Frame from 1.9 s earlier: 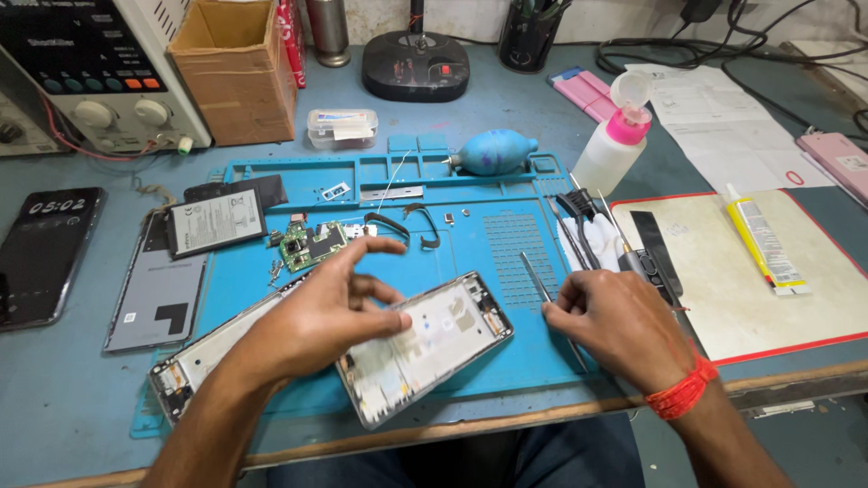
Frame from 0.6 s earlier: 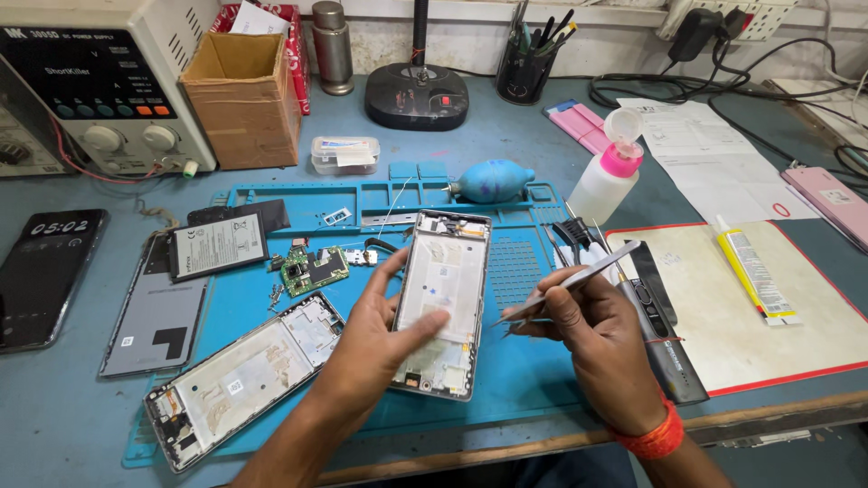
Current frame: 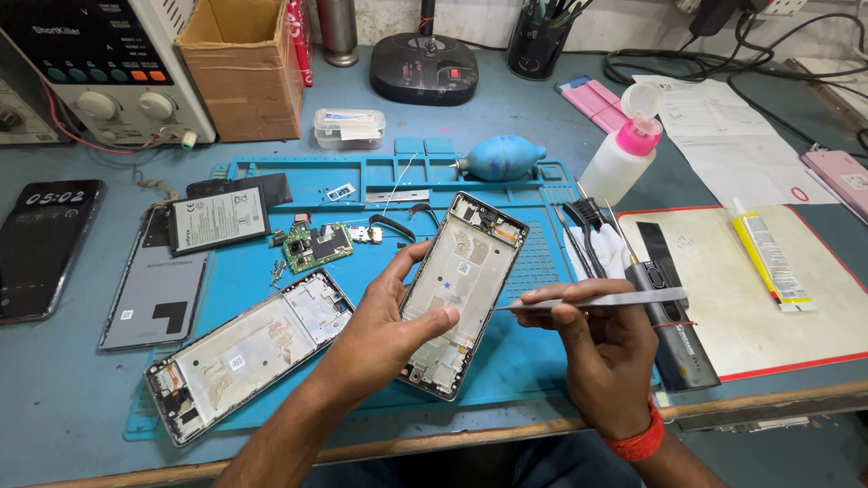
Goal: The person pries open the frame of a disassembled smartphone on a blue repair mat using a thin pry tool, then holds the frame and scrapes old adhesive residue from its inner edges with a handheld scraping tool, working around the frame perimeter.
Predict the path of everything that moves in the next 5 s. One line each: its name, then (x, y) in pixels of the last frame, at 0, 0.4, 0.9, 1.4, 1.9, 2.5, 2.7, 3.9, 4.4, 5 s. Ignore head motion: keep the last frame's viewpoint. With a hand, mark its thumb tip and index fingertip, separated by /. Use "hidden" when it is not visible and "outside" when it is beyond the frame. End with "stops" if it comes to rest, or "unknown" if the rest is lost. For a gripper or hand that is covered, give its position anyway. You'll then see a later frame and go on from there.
smartphone mid-frame with silver inner plate: (460, 294) (459, 293) (457, 296) (467, 299) (469, 300) (485, 280) (482, 279) (515, 274) (527, 274) (538, 273)
metal tweezers: (597, 301) (592, 311) (557, 317) (571, 261) (571, 262) (586, 254) (611, 242) (559, 278) (565, 278) (570, 283)
left hand: (458, 312)/(443, 248) (458, 313)/(441, 246) (455, 311)/(441, 245) (463, 320)/(459, 250) (462, 323)/(458, 250) (466, 317)/(468, 239) (466, 315)/(464, 238) (479, 327)/(491, 263) (482, 328)/(501, 267) (482, 329)/(509, 271)
right hand: (562, 305)/(566, 290) (551, 314)/(558, 298) (521, 314)/(527, 301) (553, 270)/(541, 275) (551, 272)/(535, 277) (573, 260)/(552, 265) (606, 248)/(577, 259) (509, 305)/(509, 303) (511, 304)/(516, 310) (518, 309)/(516, 311)

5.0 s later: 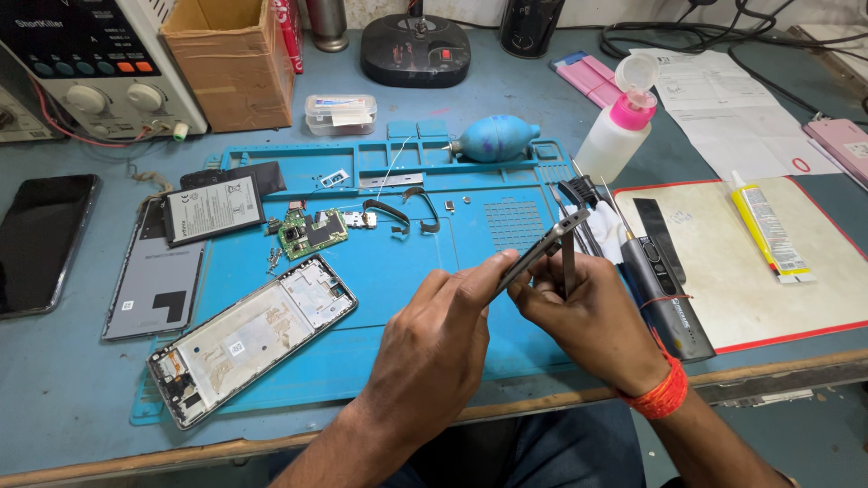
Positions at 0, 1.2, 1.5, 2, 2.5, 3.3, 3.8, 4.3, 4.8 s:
smartphone mid-frame with silver inner plate: (534, 253) (545, 265) (545, 264) (467, 252) (459, 303) (459, 269) (473, 278) (472, 284) (471, 284)
metal tweezers: (568, 263) (577, 270) (577, 269) (586, 254) (581, 273) (543, 323) (565, 306) (547, 316) (535, 318)
left hand: (480, 310)/(504, 251) (483, 316)/(514, 259) (484, 315)/(511, 258) (458, 293)/(435, 220) (463, 311)/(460, 238) (434, 257)/(405, 197) (461, 303)/(422, 205) (472, 319)/(442, 218) (465, 308)/(440, 225)
right hand: (517, 291)/(515, 292) (526, 296)/(558, 309) (525, 298)/(551, 308) (522, 274)/(519, 275) (520, 308)/(506, 264) (494, 318)/(500, 295) (500, 329)/(496, 297) (503, 335)/(507, 326) (509, 333)/(517, 328)

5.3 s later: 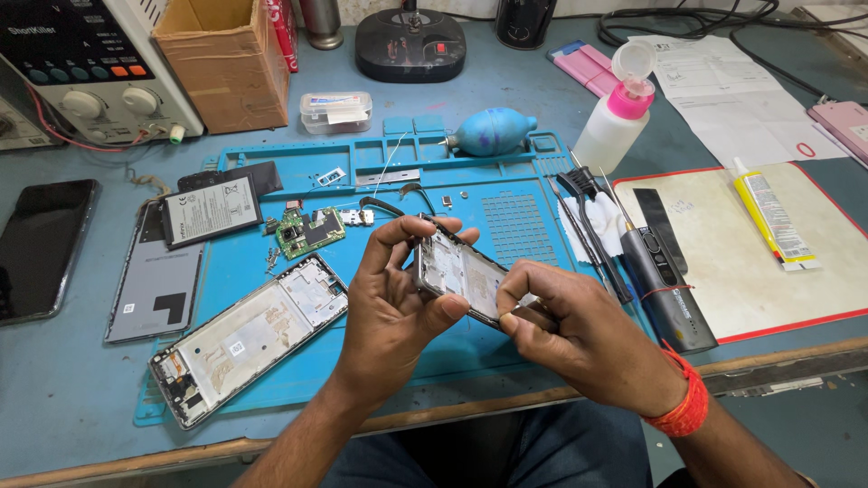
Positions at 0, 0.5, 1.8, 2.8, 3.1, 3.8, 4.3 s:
smartphone mid-frame with silver inner plate: (471, 279) (470, 278) (471, 278) (482, 284) (488, 290) (482, 283) (481, 282)
metal tweezers: (536, 312) (536, 312) (543, 302) (564, 298) (564, 300) (542, 300) (545, 297)
left hand: (462, 304)/(438, 231) (462, 301)/(436, 230) (458, 299)/(433, 231) (471, 308)/(444, 239) (482, 321)/(453, 249) (475, 313)/(442, 246) (472, 309)/(442, 244)
right hand: (505, 323)/(518, 324) (506, 323)/(516, 324) (510, 320)/(516, 322) (507, 344)/(503, 324) (513, 344)/(512, 328) (514, 328)/(528, 324) (515, 323)/(524, 317)

